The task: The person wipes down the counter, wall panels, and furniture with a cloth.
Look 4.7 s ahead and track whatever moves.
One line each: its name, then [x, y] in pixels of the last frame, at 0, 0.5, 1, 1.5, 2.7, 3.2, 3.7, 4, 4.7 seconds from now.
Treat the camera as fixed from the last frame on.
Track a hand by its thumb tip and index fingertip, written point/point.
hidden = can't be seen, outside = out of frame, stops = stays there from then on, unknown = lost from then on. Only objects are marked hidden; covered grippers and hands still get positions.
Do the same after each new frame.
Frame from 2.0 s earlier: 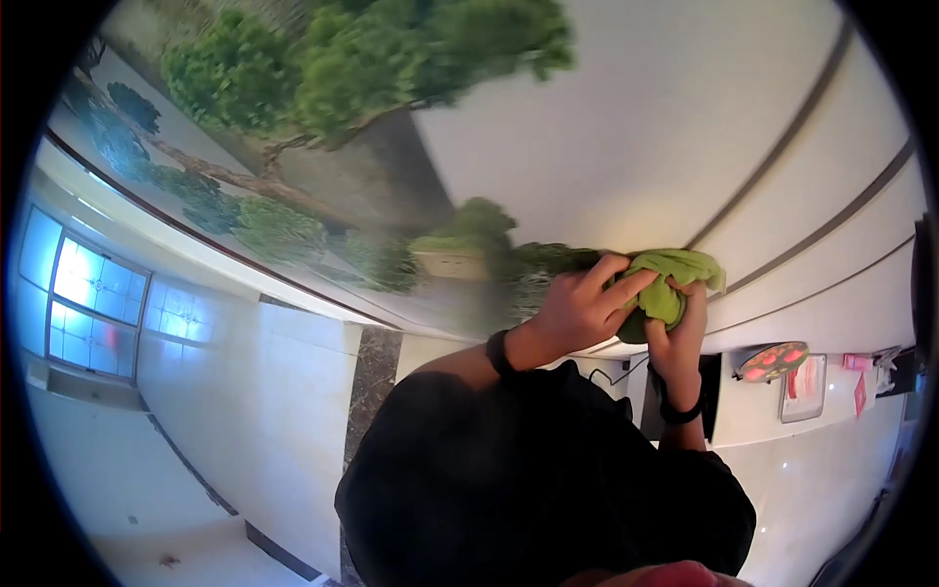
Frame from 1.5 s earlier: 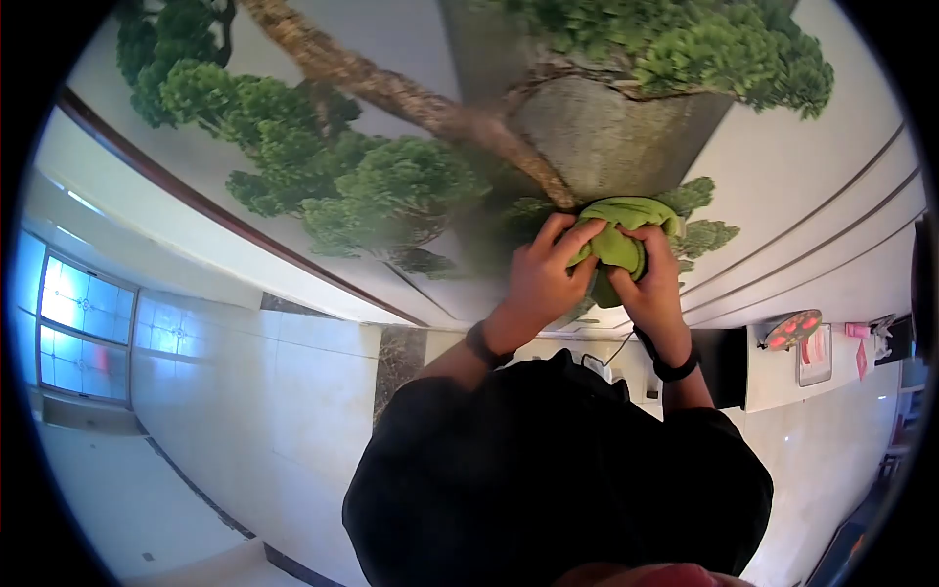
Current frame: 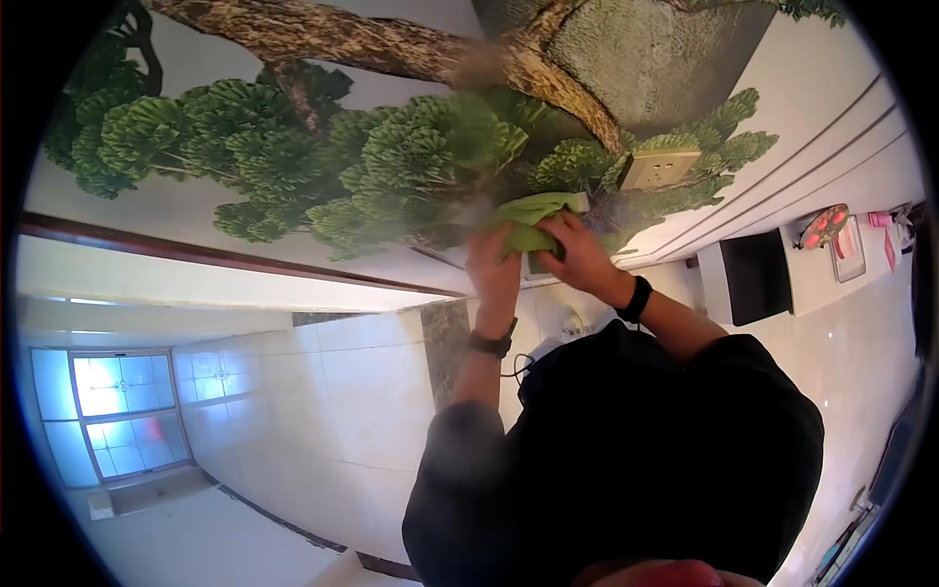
green cloth: [534, 222] [654, 205] [644, 203] [687, 178] [806, 181] [804, 195] [852, 159] [837, 182] [840, 181]
left hand: [513, 246]/[509, 221] [626, 224]/[640, 198] [623, 220]/[631, 196] [662, 205]/[675, 173] [789, 192]/[804, 174] [790, 205]/[800, 186] [838, 171]/[853, 151] [828, 191]/[841, 175] [828, 195]/[837, 174]
right hand: [543, 256]/[539, 225] [656, 230]/[660, 201] [643, 221]/[654, 200] [687, 201]/[694, 180] [802, 196]/[808, 181] [805, 207]/[806, 192] [851, 180]/[856, 159] [832, 195]/[837, 181] [840, 190]/[844, 178]

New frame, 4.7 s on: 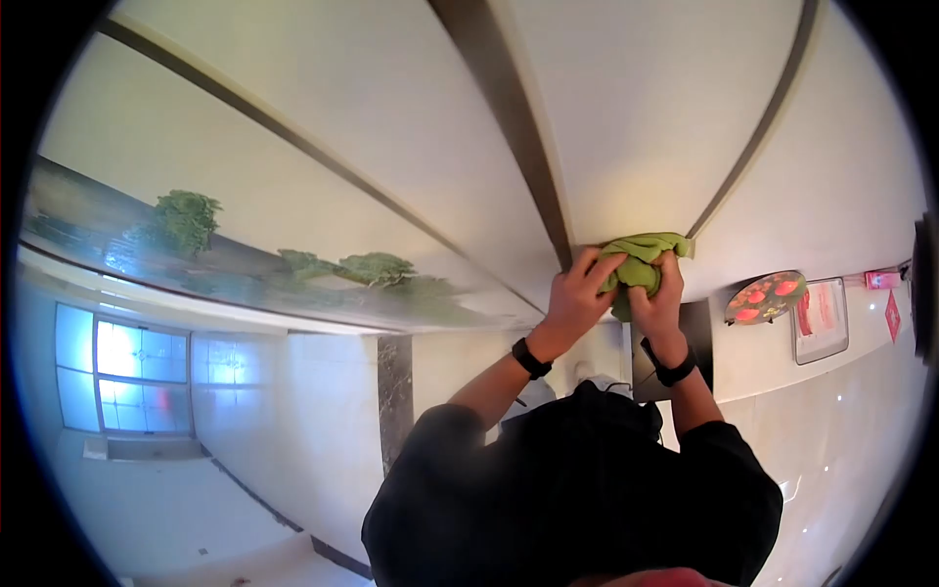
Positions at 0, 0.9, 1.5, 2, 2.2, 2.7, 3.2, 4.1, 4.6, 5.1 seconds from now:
green cloth: [638, 261] [556, 416] [630, 416] [663, 377] [656, 376] [688, 369] [649, 342] [656, 350] [670, 385] [717, 398]
left hand: [613, 282]/[621, 253] [551, 422]/[549, 406] [622, 423]/[624, 408] [658, 396]/[657, 380] [648, 393]/[648, 379] [675, 380]/[679, 370] [639, 357]/[641, 345] [639, 361]/[644, 352] [656, 393]/[660, 383] [709, 405]/[716, 392]
right hand: [637, 275]/[646, 256] [561, 426]/[561, 406] [629, 431]/[634, 413] [661, 398]/[664, 382] [652, 393]/[654, 378] [678, 384]/[685, 371] [646, 356]/[648, 344] [649, 363]/[653, 352] [662, 397]/[669, 385] [713, 410]/[721, 396]

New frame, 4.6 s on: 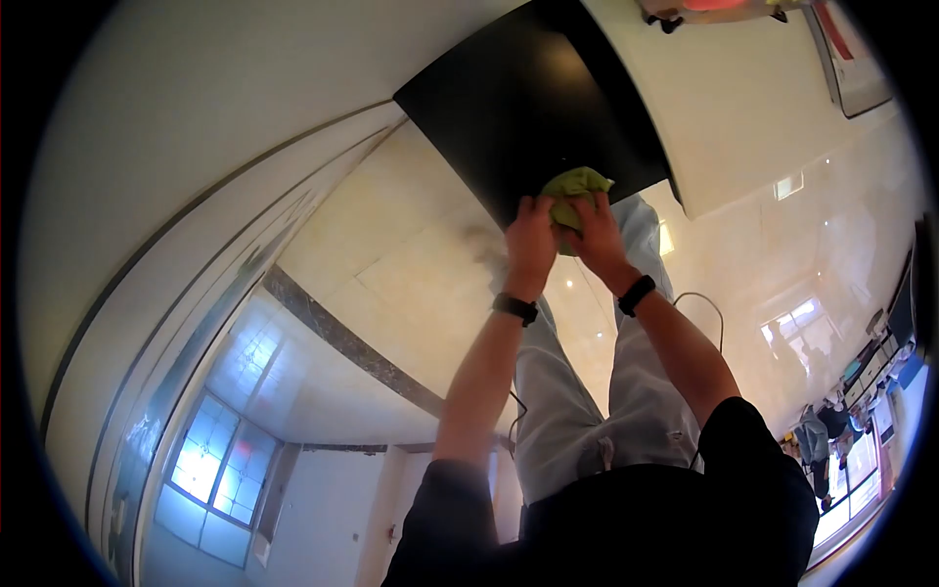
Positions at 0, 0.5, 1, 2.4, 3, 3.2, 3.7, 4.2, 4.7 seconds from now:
green cloth: [574, 197] [697, 240] [724, 100] [732, 187] [806, 112] [815, 79] [770, 157] [797, 174] hidden
left hand: [550, 225]/[548, 201] [678, 264]/[691, 229] [712, 129]/[714, 93] [718, 203]/[718, 181] [798, 130]/[795, 110] [809, 103]/[808, 79] [759, 179]/[754, 151] [770, 178]/[766, 164] unknown
right hand: [564, 231]/[569, 200] [693, 275]/[707, 233] [723, 137]/[731, 101] [737, 211]/[736, 179] [809, 141]/[809, 105] [818, 104]/[819, 71] [784, 186]/[778, 145] [819, 193]/[814, 170] unknown

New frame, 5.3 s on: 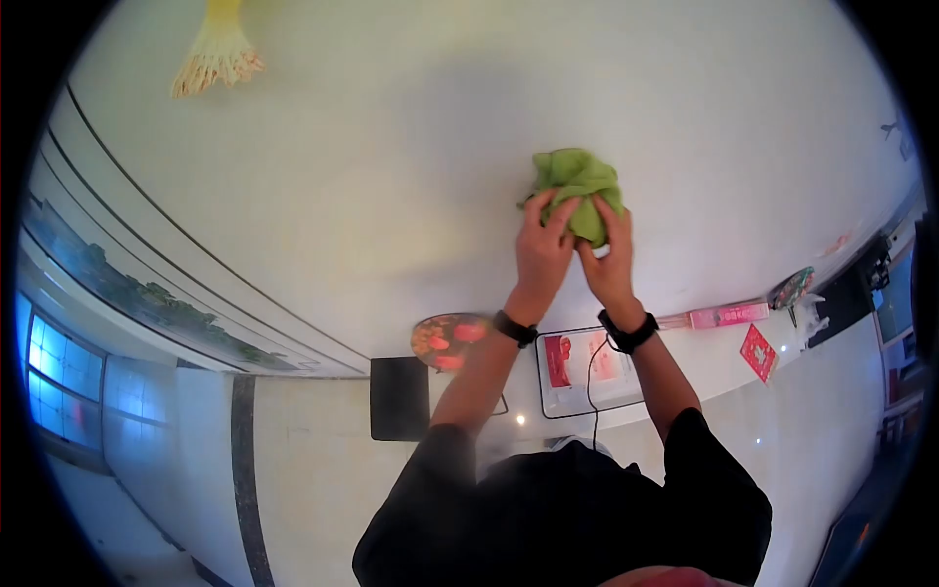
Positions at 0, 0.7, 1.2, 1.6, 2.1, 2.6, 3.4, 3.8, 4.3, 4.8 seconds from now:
green cloth: [577, 189] [675, 177] [664, 177] [611, 196] [640, 282] [663, 389] [690, 380] [677, 365] [695, 381] [688, 353]
left hand: [565, 228]/[574, 197] [657, 202]/[673, 179] [645, 202]/[661, 175] [599, 217]/[603, 195] [632, 299]/[638, 282] [654, 393]/[658, 378] [690, 397]/[686, 383] [676, 377]/[674, 366] [695, 394]/[692, 385] [684, 364]/[682, 356]
right hand: [582, 237]/[593, 195] [669, 209]/[681, 180] [670, 208]/[674, 175] [618, 225]/[621, 194] [645, 303]/[647, 283] [665, 397]/[666, 378] [697, 394]/[694, 379] [683, 379]/[679, 365] [700, 393]/[698, 382] [691, 364]/[691, 355]

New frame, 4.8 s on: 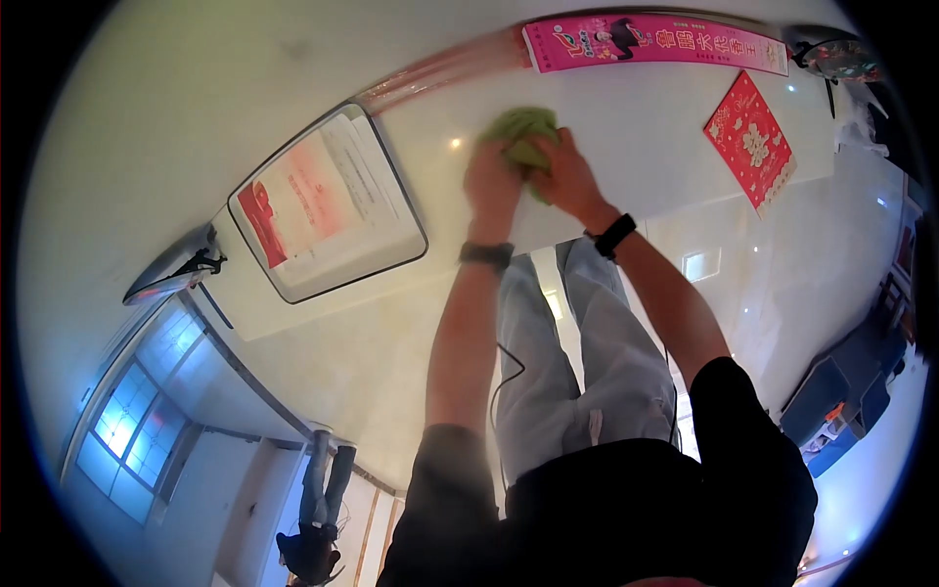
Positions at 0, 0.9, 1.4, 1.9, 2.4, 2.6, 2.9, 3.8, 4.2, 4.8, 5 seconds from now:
green cloth: [524, 139] [754, 291] hidden hidden hidden hidden hidden hidden hidden hidden hidden
left hand: [515, 166]/[509, 146] [727, 325]/[742, 278] unknown
right hand: [529, 174]/[530, 147] [744, 314]/[771, 267] unknown

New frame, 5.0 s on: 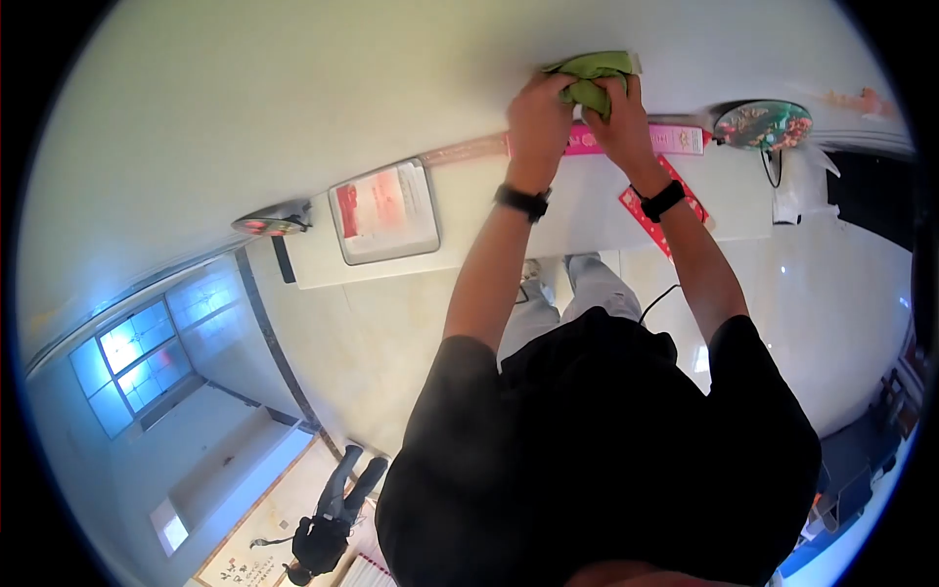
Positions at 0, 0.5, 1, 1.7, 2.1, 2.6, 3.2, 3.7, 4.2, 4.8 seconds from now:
green cloth: [591, 81] [579, 223] [494, 210] [489, 252] [535, 249] [562, 248] [723, 204] [727, 199] [759, 203] [745, 208]
left hand: [565, 101]/[570, 87] [570, 242]/[570, 227] [492, 231]/[487, 217] [488, 272]/[485, 261] [526, 267]/[527, 258] [554, 265]/[552, 255] [709, 217]/[713, 203] [720, 215]/[718, 201] [749, 216]/[750, 206] [743, 222]/[738, 215]
right hand: [589, 113]/[593, 82] [582, 249]/[580, 225] [500, 235]/[494, 215] [497, 273]/[493, 257] [535, 273]/[534, 257] [562, 267]/[559, 251] [720, 225]/[726, 204] [726, 218]/[729, 204] [759, 220]/[762, 208] [747, 228]/[748, 219]

